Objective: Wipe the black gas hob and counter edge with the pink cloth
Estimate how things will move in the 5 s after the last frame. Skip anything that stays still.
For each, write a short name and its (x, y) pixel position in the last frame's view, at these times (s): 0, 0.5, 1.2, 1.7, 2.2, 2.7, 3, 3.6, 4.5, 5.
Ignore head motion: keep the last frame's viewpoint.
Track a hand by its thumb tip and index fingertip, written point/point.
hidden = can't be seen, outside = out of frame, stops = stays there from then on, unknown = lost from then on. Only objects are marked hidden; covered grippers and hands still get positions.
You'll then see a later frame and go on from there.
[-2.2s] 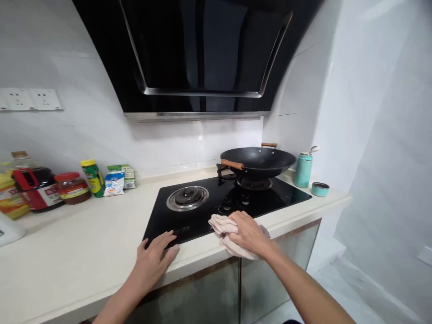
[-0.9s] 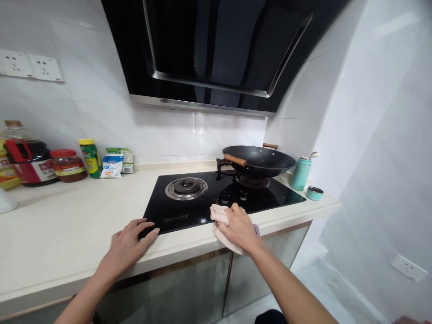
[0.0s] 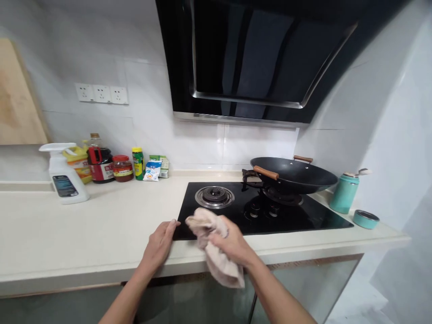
pink cloth: (214, 244) (274, 238) (269, 240) (235, 231) (232, 220) (189, 242) (191, 245) (199, 240) (219, 232) (230, 223)
left hand: (175, 220)/(181, 226) (180, 223)/(183, 230) (184, 226)/(185, 230) (185, 228)/(186, 231) (183, 227)/(183, 224) (177, 226)/(179, 219) (181, 229)/(184, 221) (214, 239)/(205, 220) (234, 231)/(219, 214) (249, 221)/(234, 207)
right hand: (211, 238)/(210, 229) (279, 224)/(277, 220) (261, 237)/(263, 222) (236, 217)/(233, 213) (219, 213)/(225, 206) (166, 243)/(163, 225) (179, 243)/(176, 227) (294, 215)/(290, 216) (289, 219)/(289, 218) (298, 220)/(296, 220)

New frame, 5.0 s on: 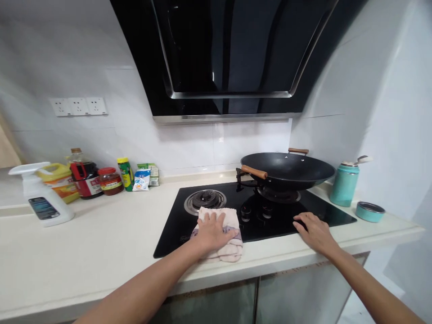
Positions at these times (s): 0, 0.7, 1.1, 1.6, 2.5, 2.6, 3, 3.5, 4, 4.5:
pink cloth: (219, 233) (226, 214) (218, 215) stops
left hand: (238, 230)/(224, 214) (235, 198)/(233, 191) (229, 202)/(234, 198) (229, 201)/(234, 197) (229, 201)/(235, 196) (230, 201)/(235, 196) (228, 200)/(234, 197) (229, 201)/(234, 197) (229, 201)/(235, 196) (235, 196)/(230, 199)

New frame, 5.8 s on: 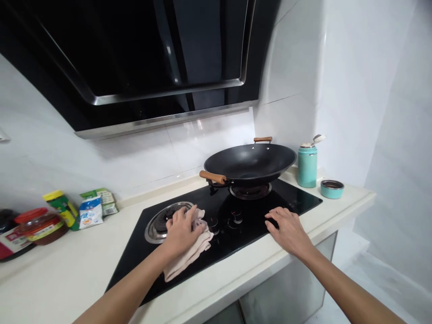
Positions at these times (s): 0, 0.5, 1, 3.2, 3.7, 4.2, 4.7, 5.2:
pink cloth: (189, 243) (201, 214) (224, 208) (140, 237) (158, 254) (187, 281) (188, 281) (195, 233)
left hand: (202, 225)/(196, 208) (207, 216)/(211, 210) (238, 204)/(229, 195) (146, 233)/(144, 224) unknown

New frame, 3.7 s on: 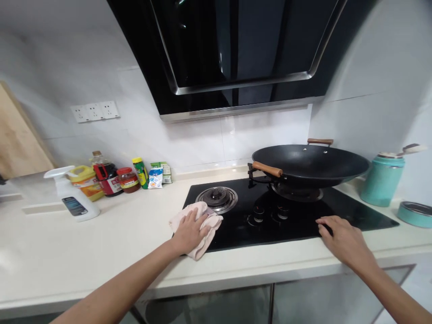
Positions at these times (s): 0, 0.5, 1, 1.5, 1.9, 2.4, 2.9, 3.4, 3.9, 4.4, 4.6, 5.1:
pink cloth: (207, 219) (234, 245) (234, 246) (237, 212) (250, 203) (258, 204) (257, 193) (248, 196) (238, 212) (227, 241) (222, 252) (211, 265)

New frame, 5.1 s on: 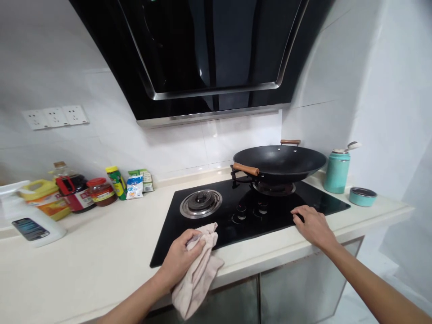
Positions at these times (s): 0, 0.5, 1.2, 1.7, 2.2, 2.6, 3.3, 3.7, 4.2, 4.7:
pink cloth: (198, 268) (197, 255) (196, 241) (221, 245) (266, 250) (213, 270) (95, 308) (121, 312) (169, 267) (209, 229)

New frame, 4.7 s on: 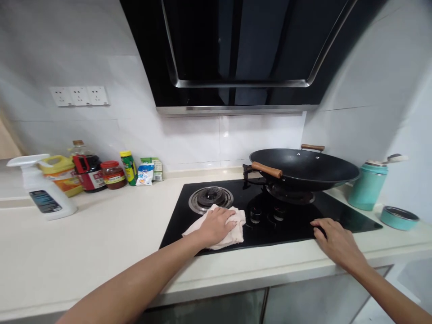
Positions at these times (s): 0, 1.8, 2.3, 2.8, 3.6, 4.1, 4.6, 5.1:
pink cloth: (219, 227) (224, 183) (195, 188) (197, 202) (203, 246) (245, 254) (232, 242) (292, 244)
left hand: (235, 222)/(236, 213) (228, 182)/(226, 179) (202, 183)/(198, 181) unknown
right hand: (316, 229)/(311, 225) (315, 230)/(312, 226) (316, 232)/(314, 227) (316, 231)/(314, 227) (309, 226)/(303, 223) (233, 252)/(228, 235) (207, 252)/(209, 237) (278, 237)/(274, 235)

